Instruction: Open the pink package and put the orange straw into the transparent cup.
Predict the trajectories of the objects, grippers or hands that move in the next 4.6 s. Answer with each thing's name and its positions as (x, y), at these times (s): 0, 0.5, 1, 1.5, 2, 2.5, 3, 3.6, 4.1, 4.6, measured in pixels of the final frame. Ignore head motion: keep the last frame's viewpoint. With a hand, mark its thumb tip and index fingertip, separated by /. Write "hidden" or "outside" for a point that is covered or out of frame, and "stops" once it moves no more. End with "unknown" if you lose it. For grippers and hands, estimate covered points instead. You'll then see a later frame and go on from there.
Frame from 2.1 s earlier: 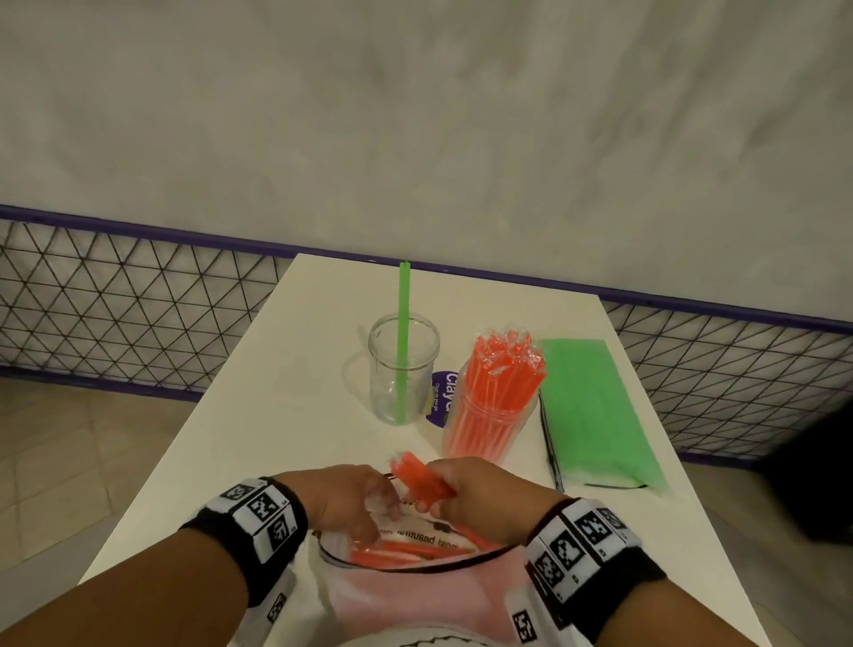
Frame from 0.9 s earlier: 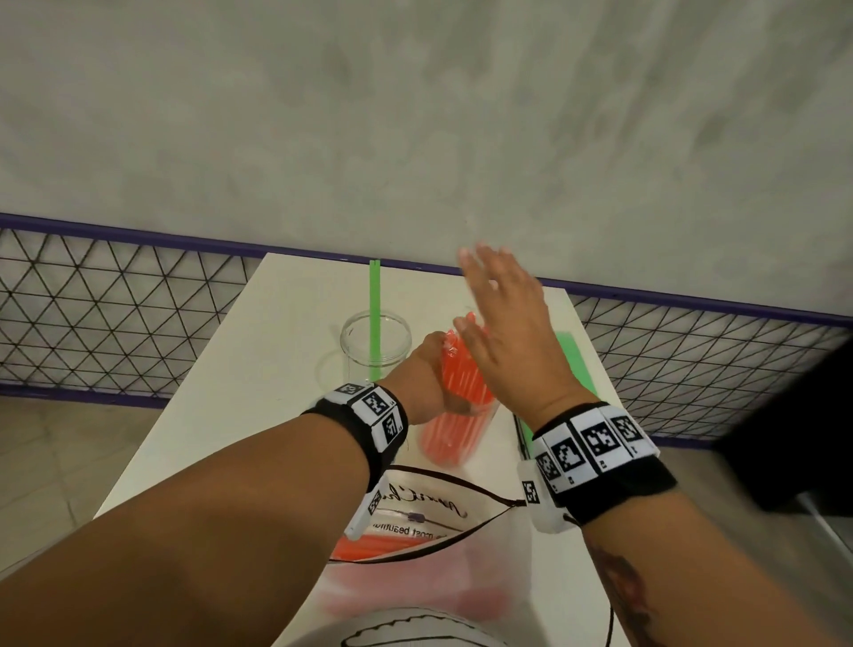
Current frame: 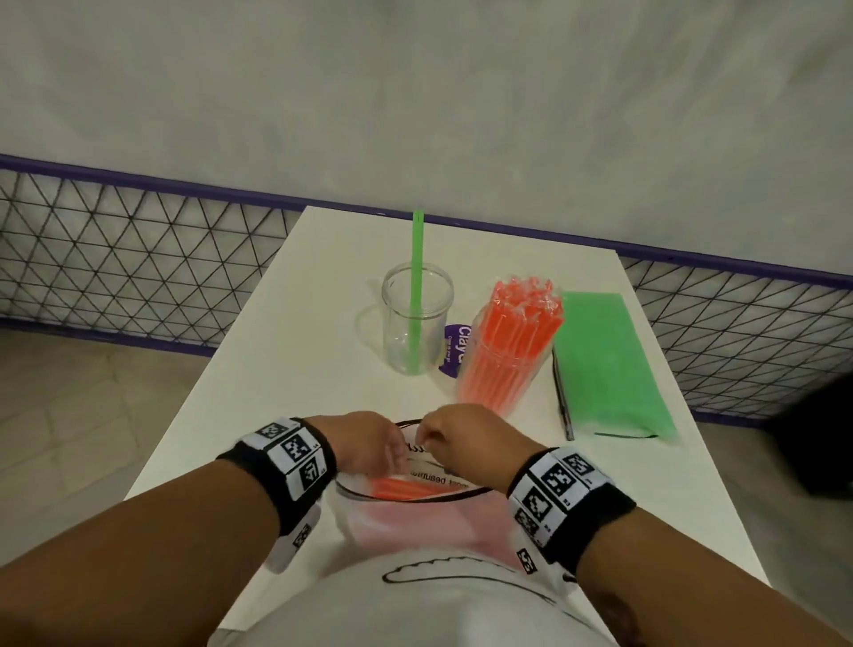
pink translucent zip package: (424, 500) (429, 482) (427, 501) (429, 501) (431, 513) (491, 484) (491, 484) (491, 484) (491, 484) (413, 510)
bunch of orange straws: hidden hidden (427, 452) (427, 465) (440, 442) (616, 246) (548, 280) hidden hidden hidden
left hand: (381, 469)/(400, 473) (393, 433)/(417, 432) (376, 485)/(388, 450) (385, 495)/(390, 461) (374, 505)/(394, 469) (510, 369)/(480, 267) (528, 368)/(503, 293) (519, 359)/(504, 298) (512, 366)/(485, 289) (370, 467)/(386, 478)
right hand: (431, 438)/(419, 441) (431, 490)/(434, 479) (425, 478)/(423, 456) (429, 499)/(431, 486) (430, 472)/(433, 460) (587, 241)/(579, 226) (512, 286)/(513, 276) (490, 279)/(487, 218) (490, 317)/(494, 264) (421, 499)/(427, 494)

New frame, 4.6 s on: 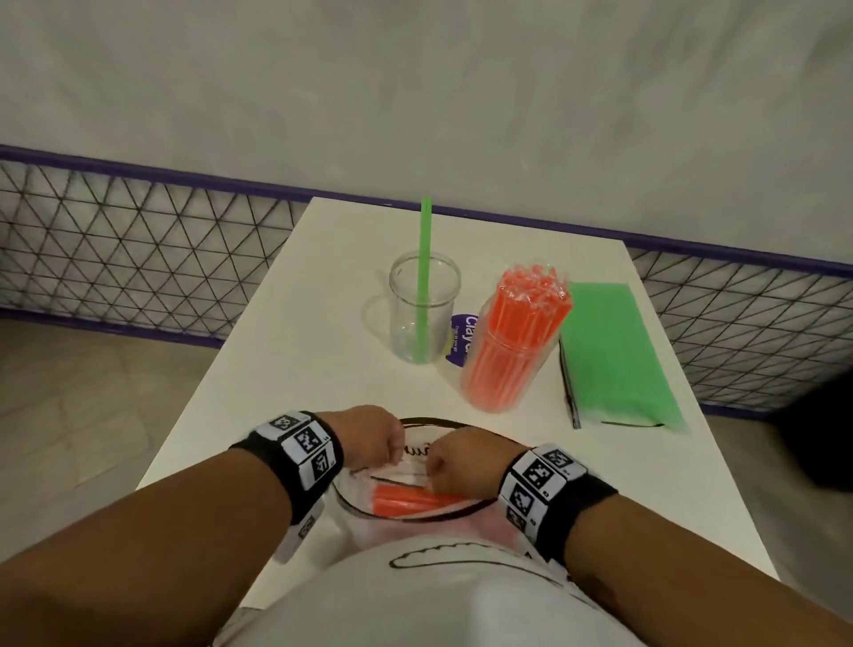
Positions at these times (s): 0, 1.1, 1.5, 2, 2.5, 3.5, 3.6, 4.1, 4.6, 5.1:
pink translucent zip package: (424, 491) (446, 463) (480, 453) (480, 453) (480, 453) (433, 471) (435, 469) (434, 473) (436, 474) (444, 480)
bunch of orange straws: hidden (532, 319) (600, 247) (540, 300) hidden hidden hidden hidden hidden hidden
bunch of orange straws: hidden hidden hidden hidden hidden hidden hidden hidden (428, 472) (480, 400)
left hand: (379, 452)/(395, 463) (430, 427)/(432, 386) (529, 357)/(500, 271) (530, 354)/(509, 290) (524, 349)/(502, 289) (392, 481)/(406, 421) (395, 492)/(410, 415) (395, 508)/(399, 427) (397, 502)/(395, 434) (405, 492)/(404, 449)
right hand: (430, 483)/(435, 479) (510, 305)/(495, 303) (580, 232)/(573, 218) (513, 307)/(514, 279) (516, 301)/(508, 263) (433, 484)/(442, 459) (435, 488)/(443, 457) (444, 478)/(442, 467) (448, 489)/(447, 480) (450, 398)/(446, 406)

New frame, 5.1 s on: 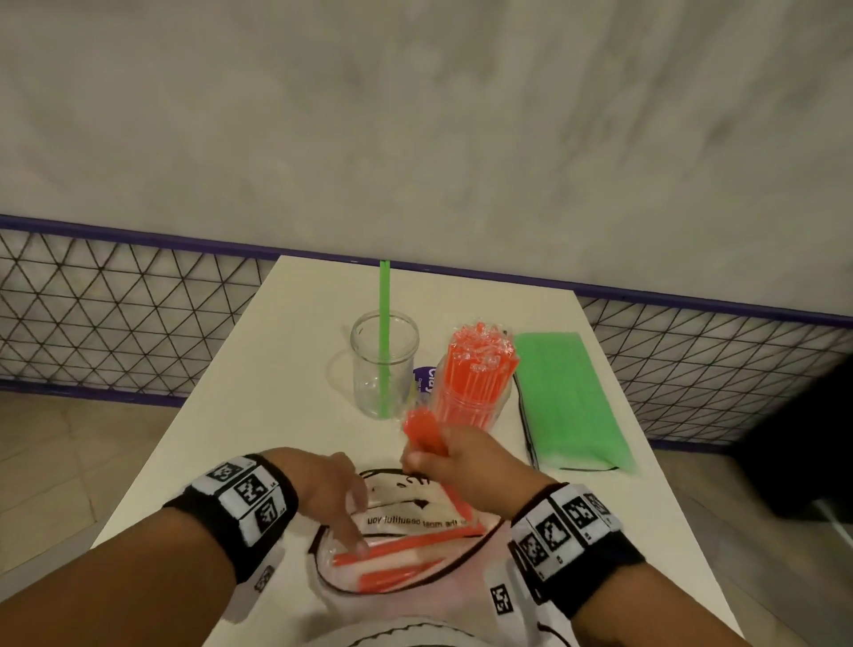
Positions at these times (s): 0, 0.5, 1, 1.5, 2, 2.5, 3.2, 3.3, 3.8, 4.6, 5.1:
pink translucent zip package: (407, 540) (429, 531) (429, 531) (429, 531) (429, 531) (429, 531) (398, 525) (405, 518) (403, 538) (416, 551) (421, 539)
bunch of orange straws: (437, 456) (566, 329) (553, 328) (512, 345) hidden hidden hidden hidden hidden hidden hidden
bunch of orange straws: hidden hidden hidden hidden hidden hidden hidden hidden (407, 523) (439, 478) (583, 329)
left hand: (366, 556)/(367, 509) (495, 397)/(464, 305) (486, 367)/(473, 329) (489, 364)/(474, 334) (477, 367)/(473, 339) (482, 379)/(466, 324) (352, 496)/(384, 469) (358, 495)/(394, 444) (342, 544)/(372, 505) (372, 552)/(356, 541) (492, 400)/(477, 299)
right hand: (407, 456)/(404, 463) (552, 297)/(543, 297) (561, 299)/(555, 288) (483, 345)/(523, 317) (474, 358)/(483, 322) (493, 378)/(492, 324) (395, 565)/(399, 545) (405, 565)/(400, 539) (416, 528)/(426, 538) (413, 476)/(402, 476) (563, 308)/(560, 295)

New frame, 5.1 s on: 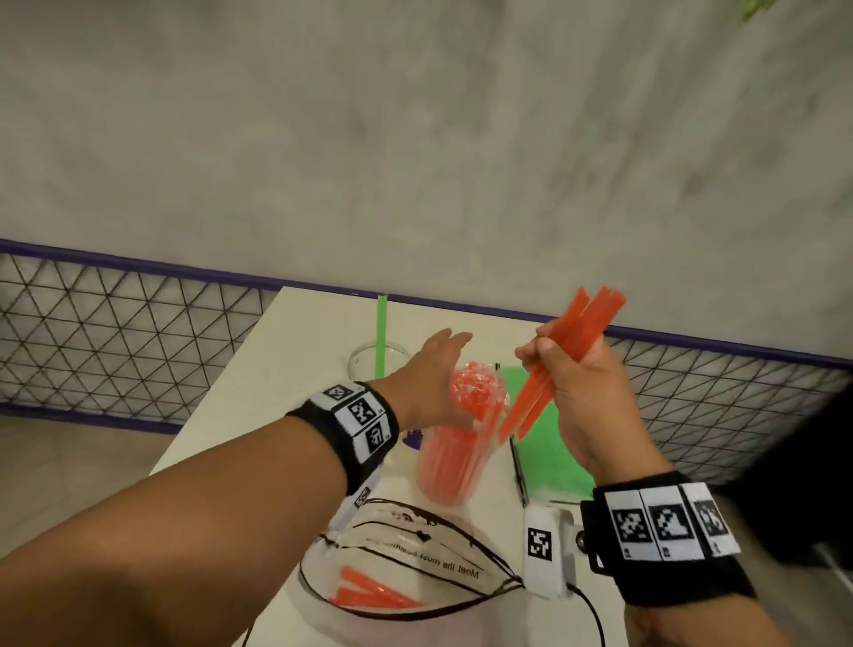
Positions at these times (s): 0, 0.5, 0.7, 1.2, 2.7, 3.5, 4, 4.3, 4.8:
pink translucent zip package: (411, 567) (411, 567) (411, 567) (411, 567) (411, 567) (386, 577) (393, 576) (415, 557) (415, 557)
bunch of orange straws: (560, 363) (566, 371) (556, 382) (533, 387) hidden hidden hidden hidden hidden
bunch of orange straws: (373, 591) (373, 591) (373, 591) (373, 591) (373, 591) (381, 577) (413, 492) (572, 378) (558, 365)
left hand: (478, 429)/(466, 333) (488, 420)/(465, 390) (485, 408)/(472, 369) (482, 397)/(472, 381) (443, 376)/(433, 370) (338, 628)/(368, 501) (373, 593)/(374, 534) (423, 505)/(411, 431) (506, 425)/(486, 383)
right hand: (542, 343)/(538, 331) (565, 349)/(565, 337) (559, 356)/(559, 348) (538, 364)/(540, 352) (458, 438)/(471, 382) (407, 603)/(401, 560) (405, 525)/(394, 521) (543, 372)/(551, 359) (549, 351)/(549, 347)

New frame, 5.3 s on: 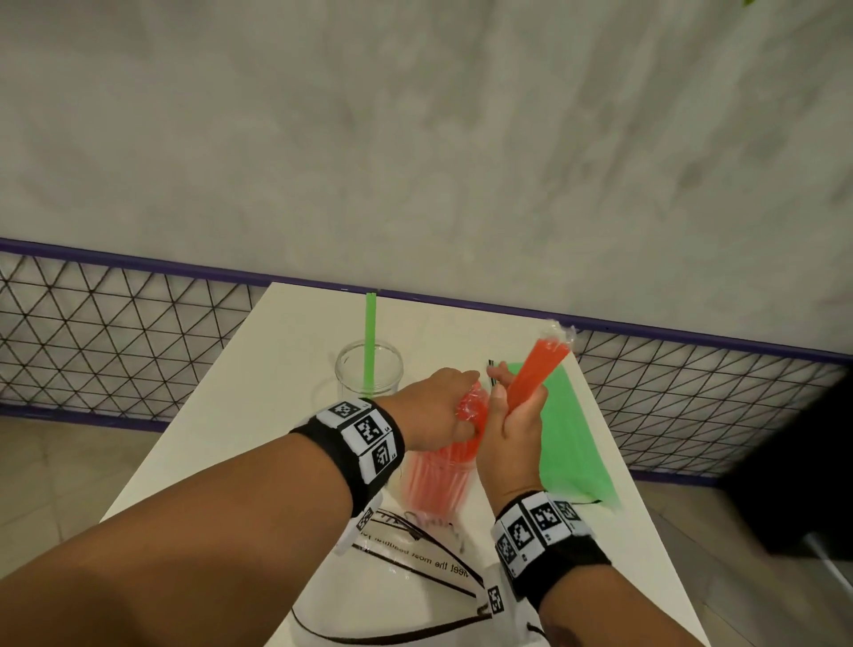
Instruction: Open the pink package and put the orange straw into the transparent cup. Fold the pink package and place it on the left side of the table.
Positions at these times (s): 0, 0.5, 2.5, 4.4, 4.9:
pink translucent zip package: (400, 580) (400, 580) (400, 580) hidden (391, 341)
bunch of orange straws: (517, 390) (499, 368) hidden hidden hidden
left hand: (476, 433)/(479, 393) (482, 443)/(482, 414) unknown
right hand: (500, 385)/(504, 372) (474, 375)/(533, 318) unknown

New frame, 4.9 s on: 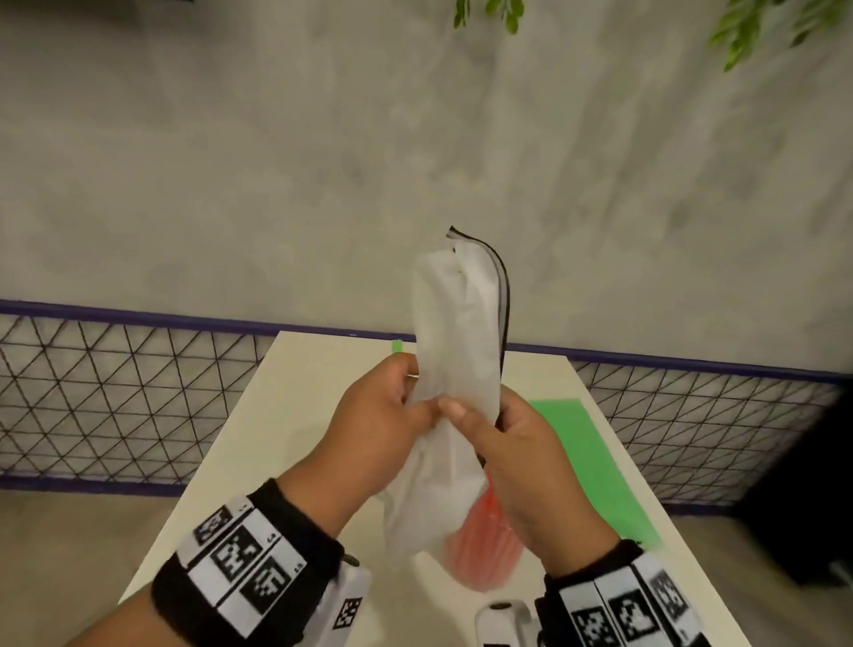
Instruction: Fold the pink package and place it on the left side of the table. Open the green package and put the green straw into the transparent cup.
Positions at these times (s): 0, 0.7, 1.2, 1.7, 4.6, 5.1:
pink translucent zip package: (450, 394) (417, 513) (413, 466) hidden (330, 415) (330, 415)
left hand: (451, 389)/(444, 371) (393, 447)/(406, 436) (406, 514)/(427, 466) unknown
right hand: (446, 397)/(444, 388) (463, 448)/(469, 432) (485, 440)/(453, 441) unknown

